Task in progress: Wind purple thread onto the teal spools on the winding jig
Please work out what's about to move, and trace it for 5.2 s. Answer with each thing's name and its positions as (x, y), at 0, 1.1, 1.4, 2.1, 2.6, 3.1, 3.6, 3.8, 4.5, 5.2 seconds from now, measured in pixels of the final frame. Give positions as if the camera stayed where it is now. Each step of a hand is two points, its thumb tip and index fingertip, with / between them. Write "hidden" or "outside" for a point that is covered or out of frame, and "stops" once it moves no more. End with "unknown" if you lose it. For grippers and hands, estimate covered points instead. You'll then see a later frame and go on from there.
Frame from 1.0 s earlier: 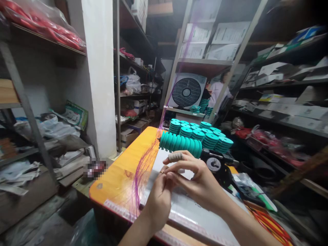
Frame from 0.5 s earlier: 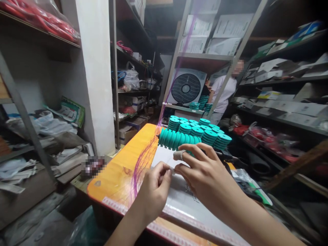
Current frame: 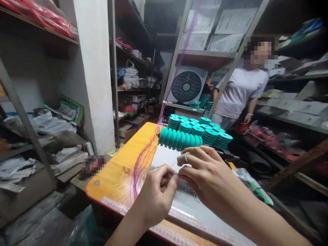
thin purple thread strand: (177, 174) (175, 165) (169, 155) (168, 149) (163, 154) (163, 163) (167, 164) (168, 168) (170, 170) (163, 149)
left hand: (179, 175)/(176, 185) (175, 165)/(173, 175) (170, 154)/(170, 160) (172, 148)/(168, 152) (163, 151)/(169, 153) (173, 165)/(174, 182) (166, 164)/(168, 175) (168, 167)/(167, 177) (170, 168)/(169, 180) (165, 147)/(166, 152)
right hand: (181, 172)/(184, 179) (181, 170)/(173, 169) (178, 149)/(171, 140) (171, 144)/(171, 128) (171, 144)/(167, 128) (166, 159)/(163, 162) (173, 162)/(171, 165) (172, 167)/(173, 170) (175, 175)/(168, 171) (178, 147)/(171, 127)

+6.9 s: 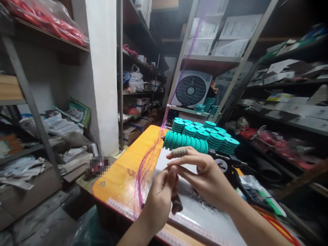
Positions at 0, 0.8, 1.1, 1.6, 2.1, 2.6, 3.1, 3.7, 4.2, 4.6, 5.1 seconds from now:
thin purple thread strand: (170, 167) (179, 177) (178, 177) (177, 174) (164, 151) (163, 149) (164, 149) (165, 148) (161, 159) (166, 172) (172, 173)
left hand: (174, 169)/(175, 186) (180, 178)/(179, 190) (179, 176)/(181, 187) (178, 174)/(177, 186) (167, 149)/(167, 154) (168, 149)/(166, 153) (168, 149)/(167, 152) (168, 147)/(168, 151) (153, 162)/(159, 152) (162, 170)/(168, 154) (173, 173)/(173, 185)
right hand: (173, 166)/(168, 167) (181, 179)/(182, 181) (183, 181)/(176, 178) (185, 177)/(177, 177) (177, 151)/(170, 130) (167, 146)/(167, 128) (167, 145)/(165, 127) (168, 144)/(166, 124) (170, 162)/(165, 157) (165, 177)/(163, 181) (177, 169)/(177, 175)

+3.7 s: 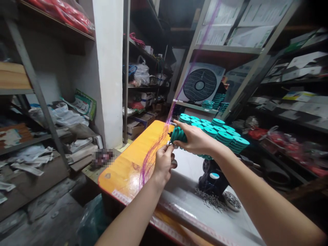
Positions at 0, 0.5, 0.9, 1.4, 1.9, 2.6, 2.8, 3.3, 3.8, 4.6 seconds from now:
thin purple thread strand: (172, 144) (170, 156) (176, 171) (182, 172) (180, 173) (175, 169) (173, 164) (168, 143) (167, 145) hidden
left hand: (176, 144)/(175, 147) (162, 159)/(167, 148) (172, 169)/(178, 152) (183, 172)/(182, 185) (180, 172)/(179, 182) (177, 168)/(174, 178) (174, 164)/(171, 173) (171, 142)/(167, 148) (171, 143)/(168, 149) (203, 187)/(200, 184)
right hand: (176, 141)/(174, 120) (180, 160)/(175, 154) (176, 176)/(173, 180) (188, 169)/(187, 174) (196, 175)/(186, 179) (185, 173)/(173, 173) (182, 166)/(173, 167) (177, 138)/(174, 123) (170, 141)/(172, 124) (205, 134)/(199, 126)

